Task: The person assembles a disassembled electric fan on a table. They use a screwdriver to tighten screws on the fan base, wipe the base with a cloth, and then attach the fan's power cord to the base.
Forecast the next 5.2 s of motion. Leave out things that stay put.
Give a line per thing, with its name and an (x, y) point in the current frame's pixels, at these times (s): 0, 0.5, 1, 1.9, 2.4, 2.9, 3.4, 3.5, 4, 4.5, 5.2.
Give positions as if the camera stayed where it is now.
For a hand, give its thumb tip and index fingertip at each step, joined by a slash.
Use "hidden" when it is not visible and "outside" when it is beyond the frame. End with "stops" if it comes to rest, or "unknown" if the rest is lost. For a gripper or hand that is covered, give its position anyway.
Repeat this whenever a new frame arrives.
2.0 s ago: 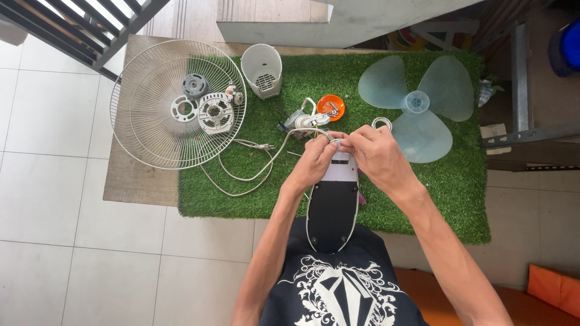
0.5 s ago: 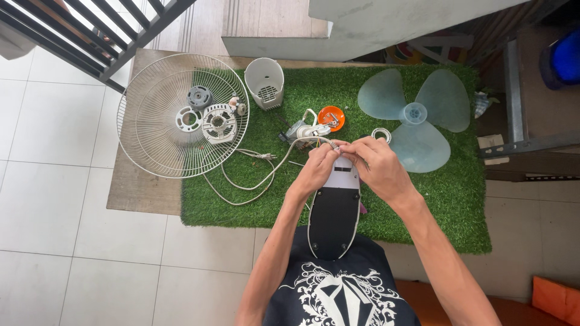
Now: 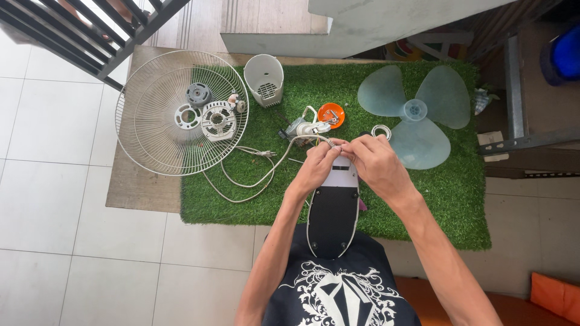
left hand: (337, 148)/(346, 144) (334, 148)/(345, 147) (333, 150)/(344, 147) (338, 152)/(343, 145) (341, 172)/(342, 145) stops

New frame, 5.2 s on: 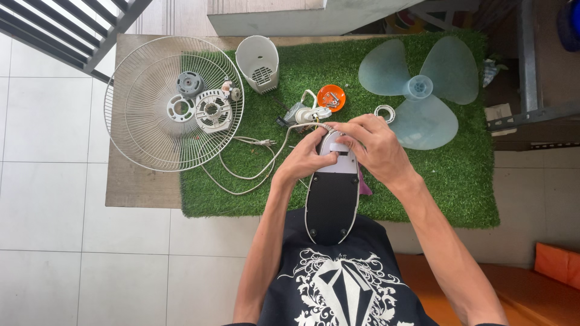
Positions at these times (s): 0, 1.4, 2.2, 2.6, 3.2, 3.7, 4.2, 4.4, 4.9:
black and white fan base: (333, 189) (334, 192) (332, 193) (332, 193) (330, 192) (328, 188) (325, 183) (320, 180) (315, 178)
left hand: (336, 157)/(342, 129) (345, 154)/(344, 133) (343, 154)/(344, 131) (337, 149)/(342, 131) (337, 136)/(342, 136) (334, 133)/(339, 132) (327, 129)/(333, 130) (318, 127)/(324, 127) (307, 128)/(314, 127)
right hand: (339, 142)/(341, 130) (338, 145)/(342, 134) (339, 144)/(347, 136) (337, 144)/(339, 134) (338, 144)/(343, 130) (337, 153)/(346, 138) (371, 133)/(367, 135) (358, 144)/(360, 143) (327, 161)/(331, 155)

